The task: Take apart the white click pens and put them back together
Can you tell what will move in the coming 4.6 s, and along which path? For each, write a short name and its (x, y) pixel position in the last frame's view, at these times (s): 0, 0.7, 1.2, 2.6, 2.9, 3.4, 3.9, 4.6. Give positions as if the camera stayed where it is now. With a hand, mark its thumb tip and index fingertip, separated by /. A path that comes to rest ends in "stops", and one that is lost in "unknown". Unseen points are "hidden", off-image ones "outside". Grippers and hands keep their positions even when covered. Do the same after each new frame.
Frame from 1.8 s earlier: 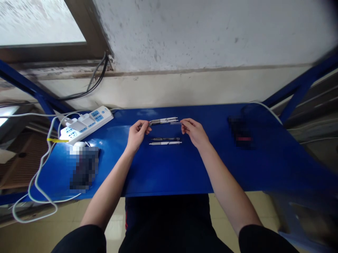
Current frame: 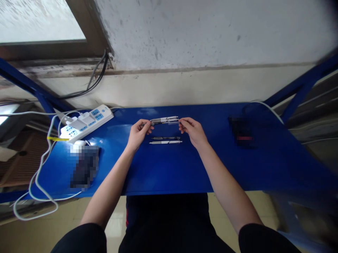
left hand: (151, 122)/(152, 124) (152, 123)/(153, 124) (152, 123)/(153, 124) (155, 126)/(156, 128) (156, 126)/(156, 130) (157, 128)/(157, 129) (156, 127)/(156, 126) (155, 127)/(155, 125)
right hand: (181, 121)/(179, 121) (178, 122)/(176, 123) (178, 122)/(176, 122) (178, 122)/(176, 122) (178, 122)/(175, 122) (178, 122)/(175, 122) (180, 121)/(176, 122) (187, 116)/(178, 119)

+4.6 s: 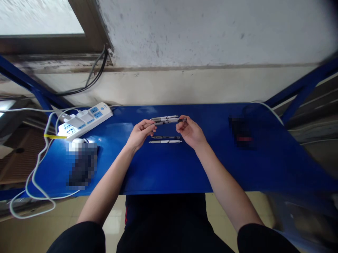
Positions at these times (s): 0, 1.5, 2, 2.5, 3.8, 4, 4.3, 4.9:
black click pen: (170, 122) (165, 133) stops
left hand: (155, 126)/(155, 124) (155, 132)/(159, 132) (152, 127)/(155, 125) (153, 129)/(154, 122) (149, 120)/(151, 117) (151, 120)/(154, 118) (152, 123)/(154, 121) (151, 121)/(153, 121)

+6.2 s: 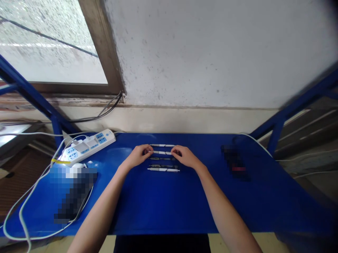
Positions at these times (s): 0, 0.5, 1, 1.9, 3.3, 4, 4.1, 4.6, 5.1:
white click pen: (163, 153) (162, 150) (163, 149) (163, 148) (175, 143) (180, 142) (180, 143) (175, 143) (175, 145)
left hand: (152, 152)/(153, 152) (152, 149)/(152, 155) (153, 149)/(153, 149) (153, 147)/(153, 154) (145, 142)/(145, 142) (146, 143)/(147, 141) (147, 144)/(148, 140) (151, 146)/(151, 143) (151, 146)/(152, 143)
right hand: (172, 153)/(171, 155) (172, 149)/(171, 151) (173, 147)/(172, 149) (173, 147)/(173, 147) (181, 143)/(181, 143) (180, 144)/(177, 143) (179, 144)/(177, 143) (177, 147)/(175, 143) (176, 145)/(174, 144)

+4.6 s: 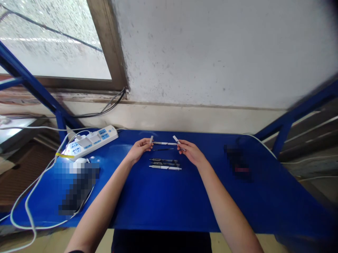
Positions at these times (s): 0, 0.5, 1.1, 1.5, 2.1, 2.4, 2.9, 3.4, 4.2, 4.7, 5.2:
thin pen ink refill: (164, 149) (164, 149) (164, 149) (164, 149) (164, 149) (164, 150) (169, 138) (168, 142) stops
right hand: (179, 145)/(178, 141) (179, 144)/(176, 143) (182, 144)/(183, 143) (184, 147)/(183, 146) (173, 152)/(171, 149) (173, 151)/(173, 153) (178, 143)/(177, 145) (178, 143)/(178, 145) (179, 142)/(179, 142) (181, 139)/(179, 144) (179, 142)/(177, 140)

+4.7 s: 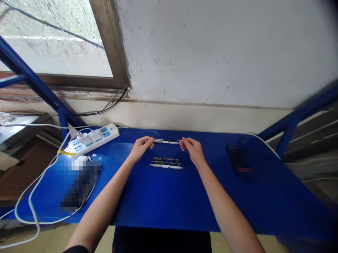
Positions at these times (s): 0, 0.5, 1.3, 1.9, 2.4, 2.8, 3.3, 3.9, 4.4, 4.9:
white click pen: hidden hidden (186, 145) (180, 138) (176, 140) (169, 140) (166, 142) (167, 140) (167, 141) (167, 143)
left hand: (154, 139)/(155, 141) (155, 141)/(154, 138) (154, 140)/(154, 138) (151, 137)/(150, 136) (153, 139)/(152, 137) (156, 140)/(155, 141) (153, 137)/(152, 147) (152, 136)/(155, 142) (155, 139)/(157, 146) (158, 143)/(158, 147)
right hand: (182, 138)/(181, 142) (180, 140)/(179, 139) (187, 146)/(188, 146) (185, 141)/(185, 139) (182, 141)/(182, 140) (182, 140)/(178, 138) (178, 143)/(173, 141) stops

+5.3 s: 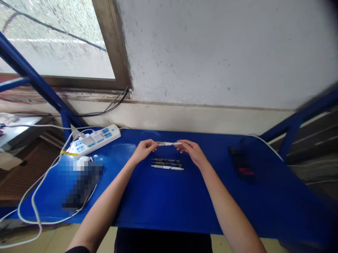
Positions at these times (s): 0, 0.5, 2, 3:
white click pen: (169, 143) (171, 146) (171, 152) (171, 159)
left hand: (159, 144)/(158, 148) (163, 150)/(161, 151) (169, 155)/(171, 152) (164, 156)/(168, 156)
right hand: (181, 143)/(177, 142) (184, 141)/(181, 140) (184, 140)/(184, 153) (177, 148)/(173, 148)

